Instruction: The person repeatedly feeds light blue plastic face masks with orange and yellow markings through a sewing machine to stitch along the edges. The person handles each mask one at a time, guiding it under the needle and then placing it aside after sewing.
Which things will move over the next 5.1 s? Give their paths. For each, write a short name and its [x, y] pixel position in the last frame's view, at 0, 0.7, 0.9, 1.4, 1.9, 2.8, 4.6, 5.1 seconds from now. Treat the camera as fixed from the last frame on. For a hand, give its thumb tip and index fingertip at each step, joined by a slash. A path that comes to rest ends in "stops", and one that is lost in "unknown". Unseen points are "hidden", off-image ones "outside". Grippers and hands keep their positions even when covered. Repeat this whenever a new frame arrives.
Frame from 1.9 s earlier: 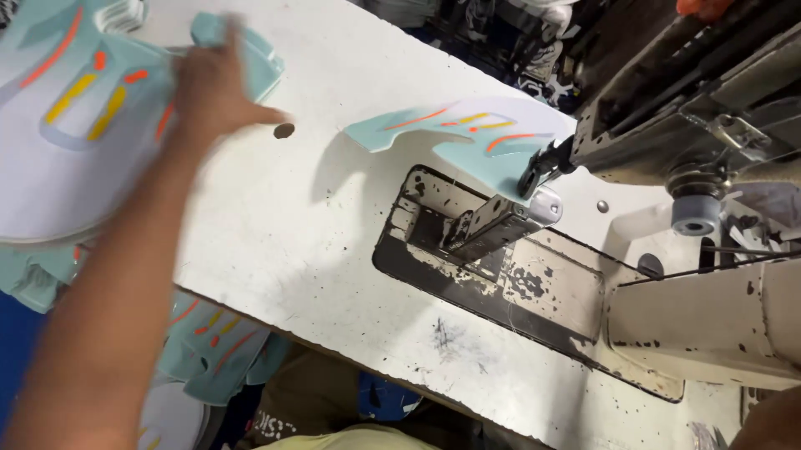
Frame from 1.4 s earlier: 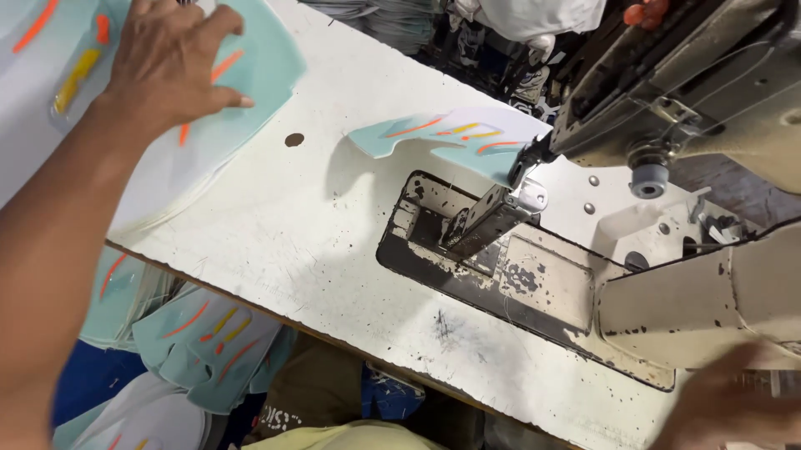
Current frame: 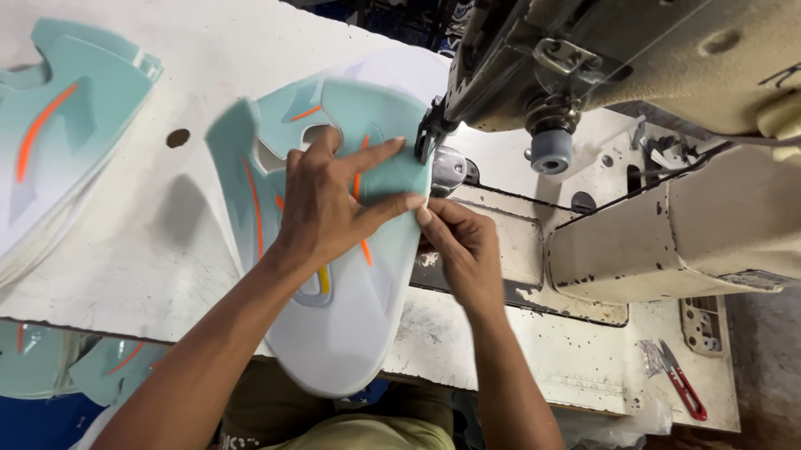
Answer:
light blue mask piece with orange and yellow markings: [369, 75] [414, 61] hidden hidden hidden hidden hidden hidden
light blue mask piece with orange and yellow markings: [323, 260] [340, 223] [336, 224] [307, 136] [280, 84] [300, 157] [360, 122] [360, 122]
light blue mask piece with orange and yellow markings: [28, 150] [28, 150] [28, 150] [28, 150] [28, 150] [28, 150] outside outside
left hand: [419, 207]/[398, 142] [415, 203]/[376, 119] [358, 191]/[314, 111] [335, 99]/[318, 28] [244, 52]/[202, 33] [324, 223]/[297, 174] [98, 149]/[36, 44] [87, 138]/[34, 55]
right hand: [430, 209]/[418, 205] [445, 115]/[453, 106] [469, 230]/[452, 238] [405, 227]/[394, 228] [413, 200]/[398, 208] [383, 294]/[376, 291] [568, 288]/[598, 274] [384, 336]/[381, 317]

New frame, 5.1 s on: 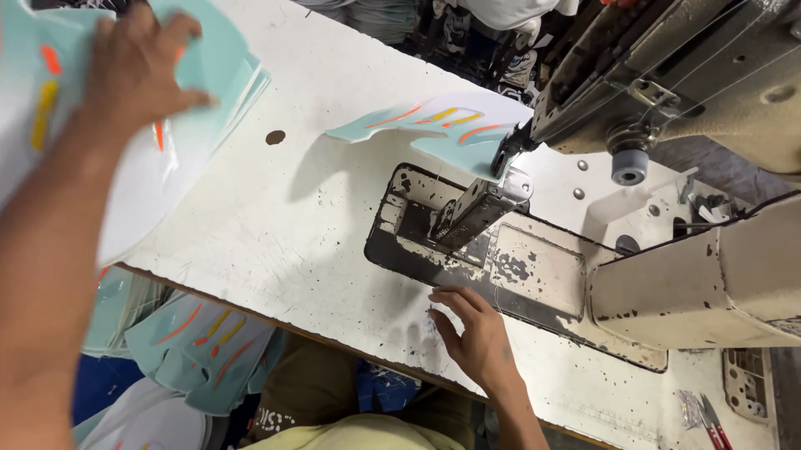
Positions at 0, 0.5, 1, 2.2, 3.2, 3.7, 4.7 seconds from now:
light blue mask piece with orange and yellow markings: [451, 124] [451, 124] [451, 124] [478, 54] hidden hidden hidden
light blue mask piece with orange and yellow markings: [73, 115] [367, 271] [386, 236] [412, 189] [408, 117] [376, 92] [424, 153]
left hand: [211, 111]/[191, 41] [427, 216]/[440, 169] [443, 199]/[449, 151] [484, 184]/[455, 101] unknown
right hand: [434, 312]/[432, 295] [441, 257]/[435, 248] [457, 240]/[450, 243] [502, 122]/[505, 114] [474, 205]/[466, 201] [475, 200]/[462, 204] [461, 233]/[457, 230]

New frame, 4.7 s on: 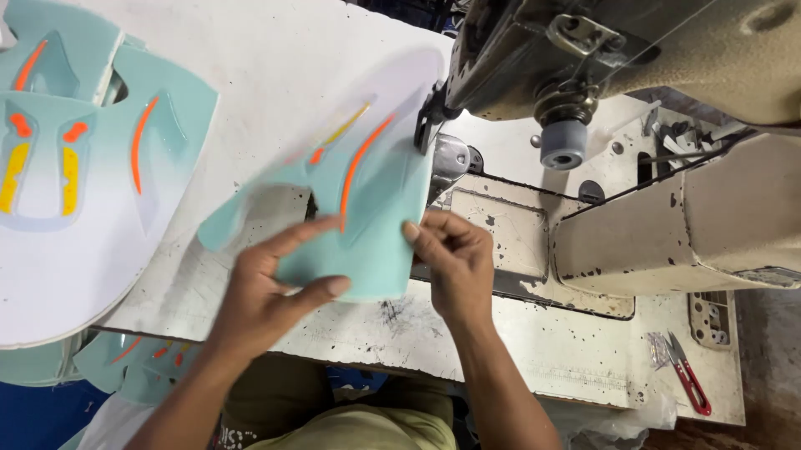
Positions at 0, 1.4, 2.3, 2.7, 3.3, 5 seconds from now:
light blue mask piece with orange and yellow markings: [344, 148] [369, 84] [369, 84] [369, 84] [393, 33] hidden
light blue mask piece with orange and yellow markings: [44, 179] [57, 167] [287, 296] [306, 275] [315, 219] [278, 57]
left hand: [349, 286]/[341, 222] [203, 170]/[146, 66] [380, 204]/[378, 146] [382, 215]/[375, 144] [434, 167]/[397, 81] outside
right hand: [410, 232]/[405, 227] [750, 285]/[759, 298] [408, 264]/[401, 250] [408, 229]/[405, 223] [447, 111]/[449, 100] [412, 187]/[395, 201]

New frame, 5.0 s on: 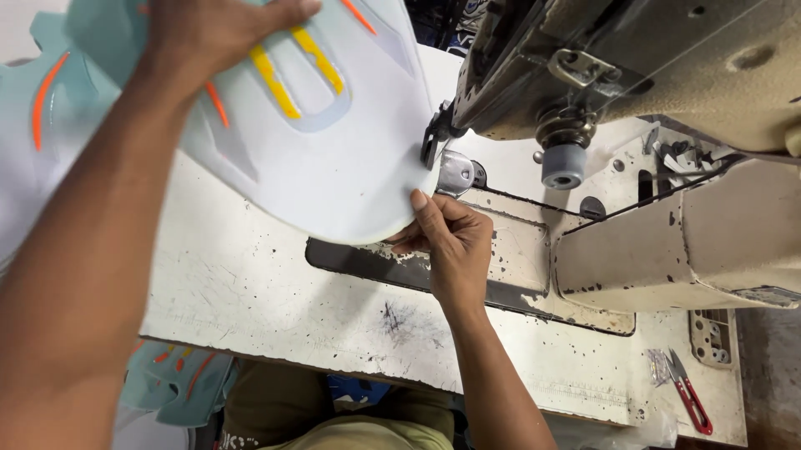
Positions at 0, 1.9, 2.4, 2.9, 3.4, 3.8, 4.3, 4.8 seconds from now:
light blue mask piece with orange and yellow markings: [297, 77] [354, 92] [382, 92] [382, 92] [382, 92] [382, 92] [382, 92] [394, 50]
light blue mask piece with orange and yellow markings: [25, 144] [25, 144] [25, 144] outside [281, 328] [296, 287] [311, 279] [335, 206]
left hand: [301, 20]/[248, 0] [408, 181]/[400, 141] [330, 146]/[286, 69] [127, 119]/[52, 21] [374, 250]/[381, 196] [379, 204]/[377, 150] [412, 207]/[394, 144] [436, 178]/[406, 112]
right hand: [419, 197]/[402, 210] [770, 302]/outside [737, 301]/[740, 303] unknown

